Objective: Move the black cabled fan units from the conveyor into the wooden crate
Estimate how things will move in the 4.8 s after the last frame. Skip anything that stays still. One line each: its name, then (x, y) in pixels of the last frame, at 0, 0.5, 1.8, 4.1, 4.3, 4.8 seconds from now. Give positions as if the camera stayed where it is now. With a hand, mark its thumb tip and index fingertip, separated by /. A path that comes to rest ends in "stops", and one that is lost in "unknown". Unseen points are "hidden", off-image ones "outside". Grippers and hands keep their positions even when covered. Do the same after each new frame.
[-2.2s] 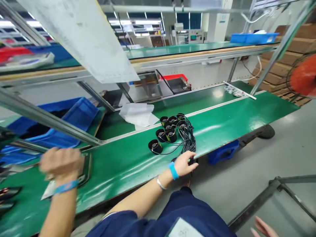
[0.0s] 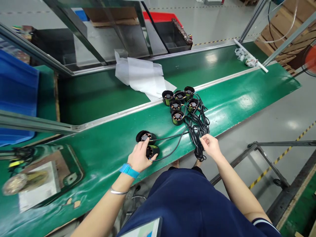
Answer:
pair of black cabled fan units: (148, 144) (146, 144) (147, 142) (309, 172) outside (314, 182)
left hand: (156, 152)/(149, 138) (155, 152)/(149, 138) (156, 151)/(149, 135) (281, 167)/(303, 175) (287, 172)/(309, 182) (285, 168)/(313, 184)
right hand: (200, 139)/(202, 143) (200, 143)/(204, 142) (201, 150)/(204, 149) unknown

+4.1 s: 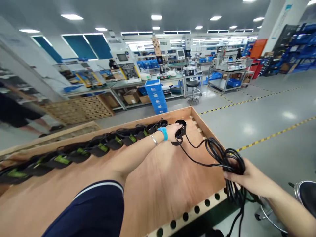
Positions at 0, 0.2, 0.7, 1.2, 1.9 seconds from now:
pair of black cabled fan units: (179, 132) (184, 125) stops
left hand: (181, 141)/(183, 127) (183, 133)/(186, 122) (181, 132)/(187, 119) (172, 130)/(178, 117) (188, 123)/(187, 114)

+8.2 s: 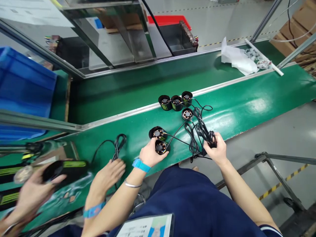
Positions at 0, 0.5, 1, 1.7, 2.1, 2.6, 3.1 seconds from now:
pair of black cabled fan units: (159, 140) (154, 149) (154, 149) (155, 150) (155, 150) (150, 150) (141, 149)
coiled black power cable: hidden hidden hidden (203, 154) (209, 134) (212, 136) (212, 136)
left hand: (167, 150)/(158, 140) (157, 161)/(154, 147) (155, 162)/(152, 147) (154, 163)/(153, 148) (155, 163)/(153, 149) (150, 163)/(147, 147) (139, 164)/(138, 147)
right hand: (207, 143)/(212, 144) (198, 153)/(201, 154) (195, 171)/(199, 168) (203, 156)/(203, 155) (213, 140)/(213, 137) (195, 172)/(197, 167) (181, 161)/(182, 155)

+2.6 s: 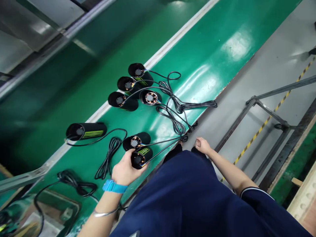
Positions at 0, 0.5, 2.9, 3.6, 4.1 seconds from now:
pair of black cabled fan units: (139, 150) (127, 154) outside outside outside
left hand: (147, 161)/(135, 149) (135, 167)/(123, 154) outside outside outside
right hand: (196, 143)/(196, 138) (181, 140)/(179, 135) outside outside outside

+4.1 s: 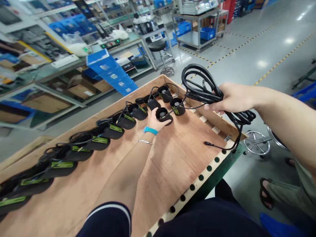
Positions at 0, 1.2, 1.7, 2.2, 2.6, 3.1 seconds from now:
right hand: (204, 113)/(213, 110) (191, 100)/(197, 98) unknown

